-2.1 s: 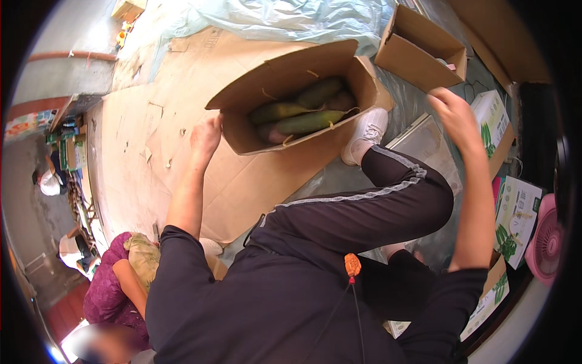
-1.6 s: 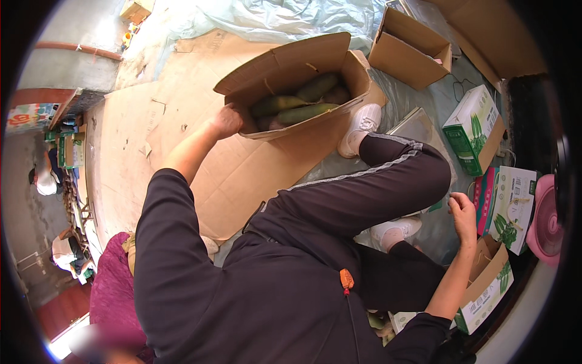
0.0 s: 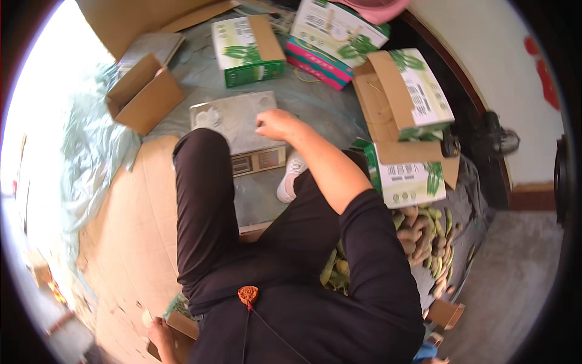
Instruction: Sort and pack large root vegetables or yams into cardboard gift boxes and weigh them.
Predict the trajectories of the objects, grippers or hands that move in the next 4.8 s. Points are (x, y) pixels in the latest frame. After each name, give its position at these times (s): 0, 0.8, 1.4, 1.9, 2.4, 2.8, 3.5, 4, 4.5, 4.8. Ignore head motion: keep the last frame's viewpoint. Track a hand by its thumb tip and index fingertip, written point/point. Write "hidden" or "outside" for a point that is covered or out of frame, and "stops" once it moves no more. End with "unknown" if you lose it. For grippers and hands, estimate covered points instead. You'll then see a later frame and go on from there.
open gift box with yellow handles: (405, 96) (405, 96) (410, 94) (417, 110) (320, 47) (236, 80) (215, 93) (227, 92) stops
green and white radish gift boxes: hidden hidden hidden hidden hidden (442, 143) (442, 143) (442, 143) (425, 142) (420, 153)
left hand: (165, 320)/(164, 322) (178, 113)/(181, 107) (231, 114)/(235, 110) (229, 112)/(231, 109) (202, 99)/(204, 86) (203, 108)/(198, 82) (202, 136)/(209, 127) (209, 137)/(216, 130) stops
right hand: (261, 132)/(262, 126) (386, 124)/(381, 124) (408, 118)/(402, 114) (444, 135)/(442, 132) (320, 54)/(324, 57) (193, 113)/(196, 111) (370, 173)/(373, 170) (391, 116)/(391, 111) (356, 153)/(357, 152) (345, 157)/(347, 154)

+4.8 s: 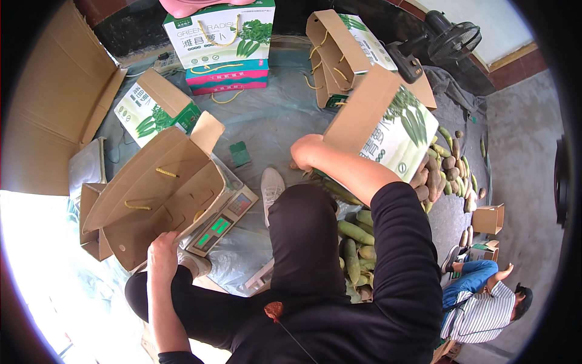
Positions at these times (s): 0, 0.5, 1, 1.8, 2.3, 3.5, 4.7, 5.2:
open gift box with yellow handles: (159, 196) (157, 194) (154, 196) (150, 233) (155, 237) (152, 234) (152, 226) (157, 233)
green and white radish gift boxes: (384, 126) (383, 142) (368, 172) (230, 62) (72, 96) (94, 83) (127, 84) (129, 86)
left hand: (175, 245)/(177, 235) (175, 247)/(178, 236) (174, 247)/(177, 239) (166, 268)/(173, 259) (171, 275)/(177, 271) (170, 276)/(175, 269) (170, 269)/(174, 263) (165, 271)/(172, 263)
right hand: (309, 166)/(309, 159) (347, 138)/(343, 131) (347, 152)/(345, 148) (341, 21)/(336, 12) (138, 39)/(143, 43) (158, 71)/(155, 67) (193, 58)/(190, 57) (212, 93)/(213, 90)

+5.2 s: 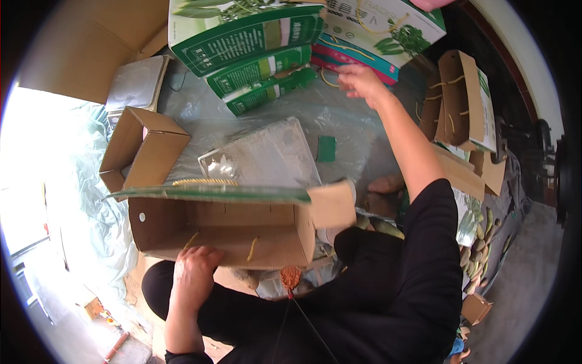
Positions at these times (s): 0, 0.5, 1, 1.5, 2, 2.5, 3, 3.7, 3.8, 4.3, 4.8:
open gift box with yellow handles: (223, 227) (235, 170) (245, 169) (241, 171) (250, 170) (246, 174) (241, 175) (251, 194) stops
green and white radish gift box: (462, 196) (462, 196) (462, 196) (449, 202) (456, 213) (553, 196) hidden outside outside outside outside
left hand: (210, 263)/(220, 256) (232, 237)/(236, 225) (235, 238)/(238, 216) (236, 241)/(239, 223) (239, 239)/(242, 226) (240, 235)/(243, 222) (235, 241)/(240, 232) (236, 252)/(239, 248) stops
right hand: (341, 77)/(338, 72) (399, 198)/(396, 186) (431, 189)/(430, 183) (428, 162)/(429, 151) (433, 200)/(430, 191) unknown

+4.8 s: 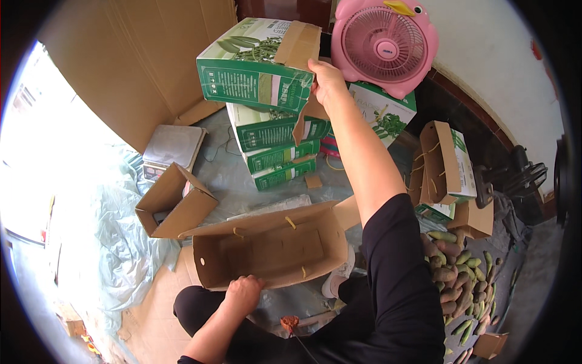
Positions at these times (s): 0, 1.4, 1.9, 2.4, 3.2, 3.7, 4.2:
open gift box with yellow handles: (268, 246) (266, 230) (276, 231) (268, 232) (273, 227) (269, 229) (266, 230)
green and white radish gift box: (262, 66) (232, 80) stops
tapered green radish: hidden hidden (370, 358) (364, 350) (417, 302) (359, 262) hidden
left hand: (253, 290)/(258, 287) (257, 272)/(262, 259) (251, 275)/(257, 262) (249, 275)/(252, 265) (259, 273)/(262, 262) (260, 273)/(265, 264) (260, 271)/(264, 266)
right hand: (308, 60)/(304, 63) (349, 319)/(350, 312) (359, 331)/(360, 330) (372, 338)/(372, 336) (436, 294)/(430, 294) (393, 207)/(381, 213) (301, 247)/(300, 238)

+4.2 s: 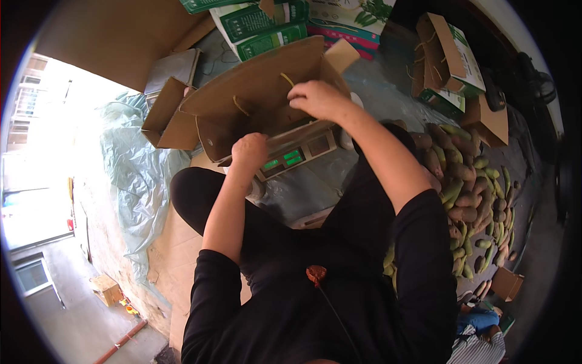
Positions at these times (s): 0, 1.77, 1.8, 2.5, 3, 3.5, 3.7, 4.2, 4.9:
short yellow-green radish: hidden (413, 186) (418, 175) (282, 98) (312, 108) stops
long green radish: (392, 244) (392, 244) (392, 244) (392, 244) (392, 244) (391, 240) (390, 236) (418, 177) (266, 112)
right hand: (295, 102)/(294, 98) (439, 189)/(436, 198) (444, 180)/(440, 191) (301, 65)/(299, 73) (414, 186)/(415, 187) (380, 256)/(390, 255) (383, 253)/(389, 252) (415, 207)/(419, 195) (300, 115)/(290, 89)

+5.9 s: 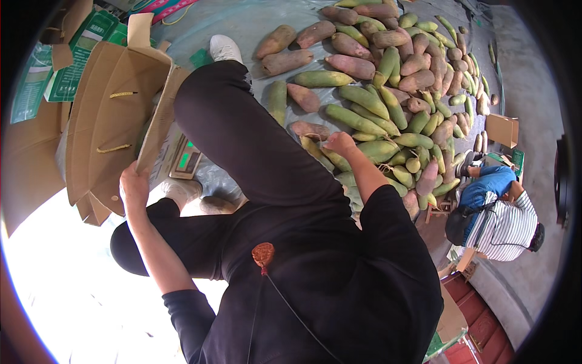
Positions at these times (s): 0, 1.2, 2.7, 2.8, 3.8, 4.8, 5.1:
open gift box with yellow handles: (123, 123) (126, 124) (124, 130) (122, 129) (125, 126) (125, 128) (125, 136)
plump yellow-green radish: hidden (354, 210) (354, 210) (354, 210) (374, 177) (81, 115) (116, 132)
left hand: (145, 171)/(142, 163) (156, 166)/(155, 161) (148, 169)/(142, 168) (148, 169)/(142, 167) (153, 170)/(149, 169) (153, 169)/(153, 164) (151, 167)/(147, 166)
right hand: (323, 146)/(329, 141) (361, 73)/(357, 75) (347, 150)/(352, 146) (353, 160)/(357, 157) (385, 151)/(385, 149) (96, 24)/(101, 25) (105, 96)/(105, 87)

